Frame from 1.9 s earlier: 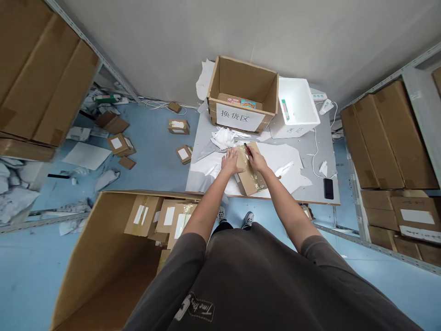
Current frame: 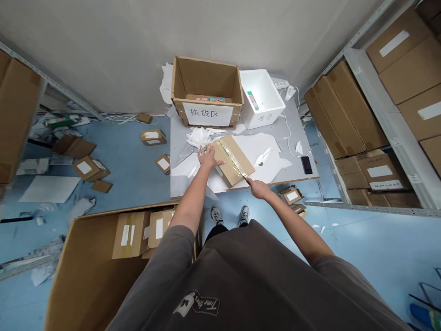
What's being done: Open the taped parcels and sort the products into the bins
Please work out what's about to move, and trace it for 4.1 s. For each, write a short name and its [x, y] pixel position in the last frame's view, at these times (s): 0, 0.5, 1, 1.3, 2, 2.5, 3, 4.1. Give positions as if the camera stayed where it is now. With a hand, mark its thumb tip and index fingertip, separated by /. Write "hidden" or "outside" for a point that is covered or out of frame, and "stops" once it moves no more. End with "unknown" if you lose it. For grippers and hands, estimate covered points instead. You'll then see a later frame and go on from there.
taped cardboard parcel: [231, 161] [231, 161] [232, 161] [232, 165] [228, 169] [227, 170] stops
red and black utility knife: [247, 180] [255, 181] [261, 180] [264, 179] [257, 174] [259, 176] [258, 177] [256, 170]
left hand: [226, 163]/[214, 145] [227, 179]/[238, 169] [232, 186]/[241, 172] [239, 191]/[244, 173] [242, 187]/[242, 169] [242, 188]/[241, 170] [245, 186]/[242, 169] [242, 170]/[240, 160]
right hand: [252, 188]/[246, 179] [258, 186]/[254, 176] [264, 185]/[259, 174] [266, 184]/[260, 173] [260, 177]/[255, 172] [258, 178]/[255, 175] [259, 180]/[256, 176] [261, 173]/[257, 170]

